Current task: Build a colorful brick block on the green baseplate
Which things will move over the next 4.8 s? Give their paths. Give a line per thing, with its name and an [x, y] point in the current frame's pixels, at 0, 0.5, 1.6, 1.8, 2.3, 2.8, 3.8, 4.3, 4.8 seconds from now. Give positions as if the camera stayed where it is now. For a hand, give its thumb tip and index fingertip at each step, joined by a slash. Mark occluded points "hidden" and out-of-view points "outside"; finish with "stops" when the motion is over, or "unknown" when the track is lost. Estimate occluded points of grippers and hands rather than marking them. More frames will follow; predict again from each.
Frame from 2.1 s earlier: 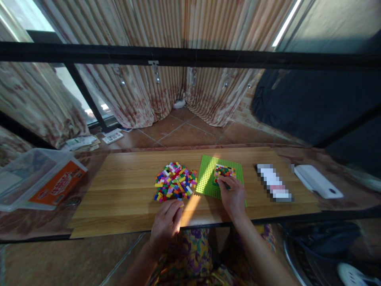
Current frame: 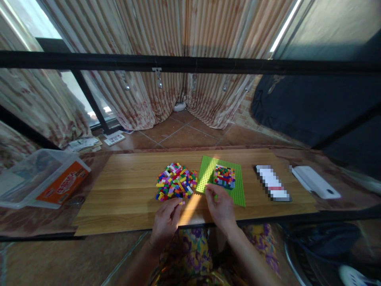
right hand: [208, 191]/[205, 188] [184, 204]/[179, 205] [224, 187]/[223, 187] [227, 184]/[225, 184] [221, 179]/[221, 179] [222, 179]/[221, 180] [190, 192]/[184, 188] [192, 194]/[190, 192] [190, 198]/[190, 193]

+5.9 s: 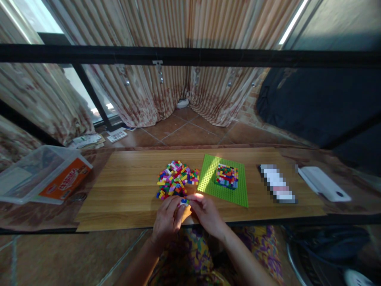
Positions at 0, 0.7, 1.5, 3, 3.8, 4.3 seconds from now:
small green brick: [188, 202] [187, 202] [229, 184] hidden hidden hidden
right hand: [189, 202]/[183, 201] [189, 202]/[185, 202] [233, 186]/[230, 186] [227, 186]/[223, 179] [228, 187]/[223, 179] [227, 189]/[224, 179]

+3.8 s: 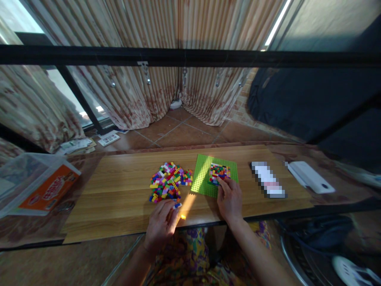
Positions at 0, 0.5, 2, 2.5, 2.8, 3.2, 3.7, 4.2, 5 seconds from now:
small blue brick: [177, 206] [178, 205] [178, 206] [178, 205] [178, 205] [177, 205] [177, 206] [178, 206] [196, 194]
right hand: [221, 186]/[216, 178] [220, 189]/[217, 178] [219, 189]/[217, 177] [203, 199]/[200, 190] [193, 207]/[188, 203] [190, 209]/[185, 201] [180, 208]/[175, 206] [179, 206]/[176, 209] [200, 198]/[196, 197]

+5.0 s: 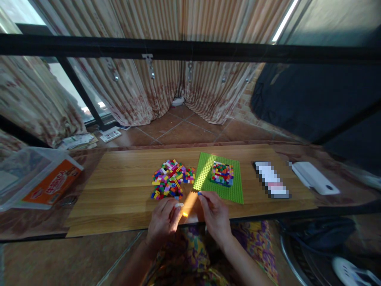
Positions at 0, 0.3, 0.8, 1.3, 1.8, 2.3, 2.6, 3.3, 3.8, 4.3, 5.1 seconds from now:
small blue brick: [198, 192] [224, 184] [234, 184] [235, 183] [232, 181] [231, 182] [231, 182] hidden hidden hidden hidden
right hand: [202, 197]/[198, 195] [225, 186]/[224, 185] [236, 184]/[234, 185] [237, 184]/[235, 184] [234, 182]/[230, 181] [234, 183]/[231, 183] [232, 184]/[231, 182] [230, 191]/[231, 182] [230, 190]/[230, 182] [230, 181]/[229, 181] [227, 178]/[227, 179]

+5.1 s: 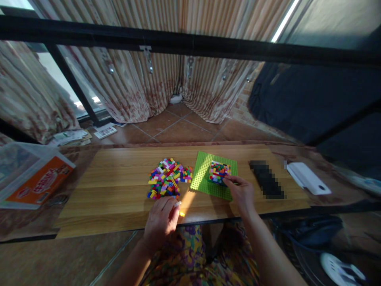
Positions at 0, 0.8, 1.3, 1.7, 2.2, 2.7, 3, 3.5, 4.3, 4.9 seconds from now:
small white brick: [179, 203] [178, 203] [186, 198] [228, 184] [217, 179] [215, 179] hidden hidden hidden hidden
long yellow brick: hidden hidden hidden hidden hidden hidden hidden hidden [175, 182] [234, 185]
left hand: [177, 207]/[179, 205] [175, 207]/[179, 202] [174, 207]/[178, 201] [175, 207]/[178, 201] [175, 207]/[179, 203] [176, 208]/[179, 204] [176, 208]/[179, 205] [160, 207]/[163, 201] [158, 209]/[161, 203] [161, 208]/[163, 205]
right hand: [225, 178]/[225, 179] [188, 203]/[184, 196] [191, 200]/[186, 202] [233, 187]/[230, 186] [220, 179]/[219, 180] [219, 181]/[217, 182] [221, 184]/[217, 180] [188, 195]/[183, 196] [179, 184]/[175, 180] [237, 188]/[236, 185]

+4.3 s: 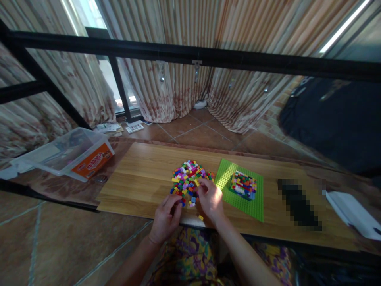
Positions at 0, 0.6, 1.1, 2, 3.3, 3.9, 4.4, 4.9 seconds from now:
long yellow brick: [197, 183] [259, 200] [256, 193] [248, 193] hidden hidden hidden hidden
right hand: [201, 186]/[197, 181] [263, 203]/[261, 200] [259, 195]/[256, 194] [253, 193]/[249, 194] [238, 203]/[235, 202] [199, 200]/[194, 198] [196, 205]/[191, 203] [194, 205]/[191, 208]

